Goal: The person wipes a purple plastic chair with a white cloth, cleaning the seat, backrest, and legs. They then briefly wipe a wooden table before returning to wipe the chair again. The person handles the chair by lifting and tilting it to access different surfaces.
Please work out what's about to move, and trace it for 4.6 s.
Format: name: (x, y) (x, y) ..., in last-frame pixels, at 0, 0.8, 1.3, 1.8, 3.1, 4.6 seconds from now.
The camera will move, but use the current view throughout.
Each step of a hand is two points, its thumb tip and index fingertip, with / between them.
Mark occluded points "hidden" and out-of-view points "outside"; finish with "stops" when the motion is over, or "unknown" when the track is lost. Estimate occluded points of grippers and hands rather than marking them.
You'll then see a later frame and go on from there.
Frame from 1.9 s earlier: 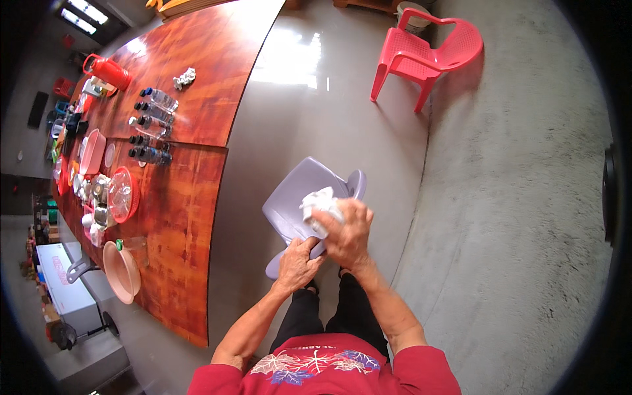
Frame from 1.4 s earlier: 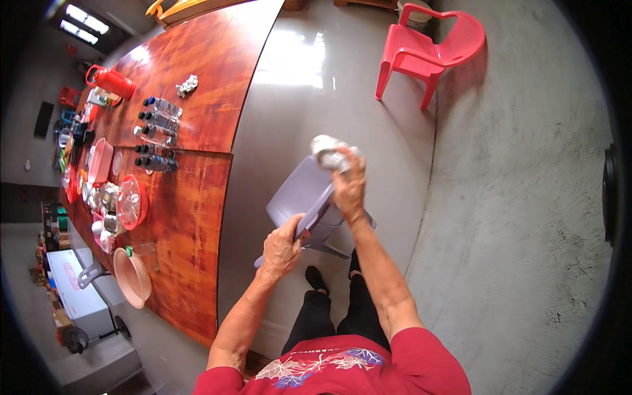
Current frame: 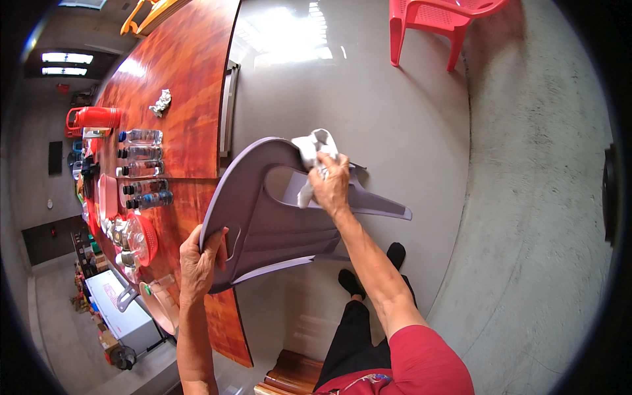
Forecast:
purple plastic chair: (281, 219) (288, 219) (280, 227) (273, 236) (279, 245) (275, 276)
white cloth: (315, 156) (364, 178) (313, 206) (350, 201) (243, 240) (287, 215)
right hand: (313, 173)/(317, 155) (362, 185)/(360, 173) (320, 227)/(318, 208) (341, 217)/(349, 204) (238, 273)/(241, 251) (285, 235)/(289, 215)

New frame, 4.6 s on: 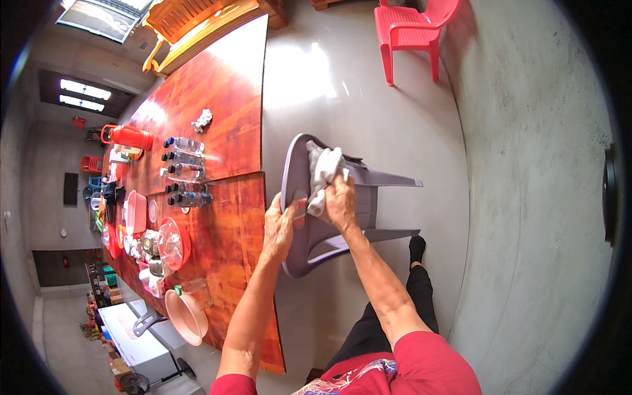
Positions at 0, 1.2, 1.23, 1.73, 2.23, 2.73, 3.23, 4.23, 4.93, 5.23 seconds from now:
purple plastic chair: (321, 212) (328, 237) (326, 236) (327, 243) (325, 244) (328, 245) (331, 242) (316, 219) (294, 266) (299, 283)
white cloth: (325, 173) (374, 193) (371, 200) (405, 191) (356, 213) (359, 225) (383, 245) (370, 261) (292, 172) (273, 189)
left hand: (296, 198)/(299, 195) (285, 318)/(280, 310) (283, 319)/(278, 311) (280, 325)/(281, 321) (289, 310)/(282, 299) (286, 305)/(276, 294) (282, 306)/(271, 297) (296, 262)/(290, 253) (316, 238)/(306, 240) (317, 258)/(305, 257)
right hand: (324, 189)/(326, 174) (378, 201)/(380, 197) (374, 207)/(377, 201) (408, 194)/(411, 194) (358, 225)/(360, 217) (356, 242)/(363, 228) (378, 257)/(383, 249) (369, 263)/(365, 263) (310, 184)/(303, 175) (293, 192)/(276, 185)

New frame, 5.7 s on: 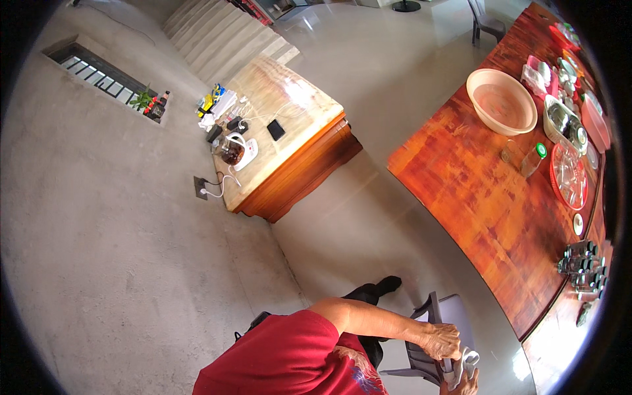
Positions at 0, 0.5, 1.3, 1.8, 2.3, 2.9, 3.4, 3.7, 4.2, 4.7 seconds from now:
purple plastic chair: (434, 331) (425, 332) (390, 270) (383, 264) (374, 279) (361, 285) (358, 280) (351, 272) (348, 270) (344, 275)
white cloth: (464, 365) (452, 356) (398, 294) (369, 275) (352, 256) (329, 246) (377, 248) (414, 250) (352, 292) (384, 283)
left hand: (441, 360)/(448, 355) (440, 333)/(428, 317) (388, 275)/(370, 254) (359, 254)/(361, 249) (341, 261)/(349, 267) (325, 291)/(322, 273) (323, 298)/(321, 286) (316, 294)/(313, 283) (300, 288)/(298, 279) (286, 291)/(281, 278)
right hand: (448, 378)/(468, 360) (439, 373)/(454, 357) (388, 316)/(395, 304) (362, 296)/(371, 277) (351, 264)/(354, 251) (328, 264)/(328, 245) (369, 263)/(371, 249) (407, 266)/(409, 255) (356, 303)/(348, 296) (395, 285)/(399, 270)

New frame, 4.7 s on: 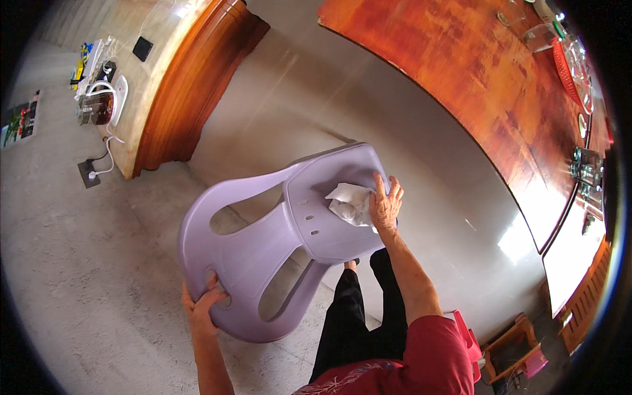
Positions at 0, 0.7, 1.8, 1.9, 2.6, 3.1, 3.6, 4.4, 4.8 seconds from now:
purple plastic chair: (291, 227) (292, 223) (295, 224) (289, 229) (296, 246) (287, 221) (299, 229) (287, 215) (282, 211)
white cloth: (352, 203) (365, 180) (330, 208) (329, 210) (341, 209) (377, 165) (381, 175) (346, 219) (371, 151)
left hand: (215, 292)/(200, 269) (207, 285)/(199, 273) (203, 277)/(197, 274) (203, 277)/(198, 275) (262, 277)/(238, 275) (361, 247)/(359, 233) (355, 254)/(339, 241) (281, 254)/(270, 248) (272, 255)/(262, 247)
right hand: (367, 201)/(369, 180) (368, 202)/(372, 183) (340, 227)/(332, 213) (342, 227)/(339, 206) (356, 218)/(345, 212) (376, 165)/(373, 154) (382, 176)/(383, 163) (361, 222)/(356, 218) (376, 151)/(370, 140)

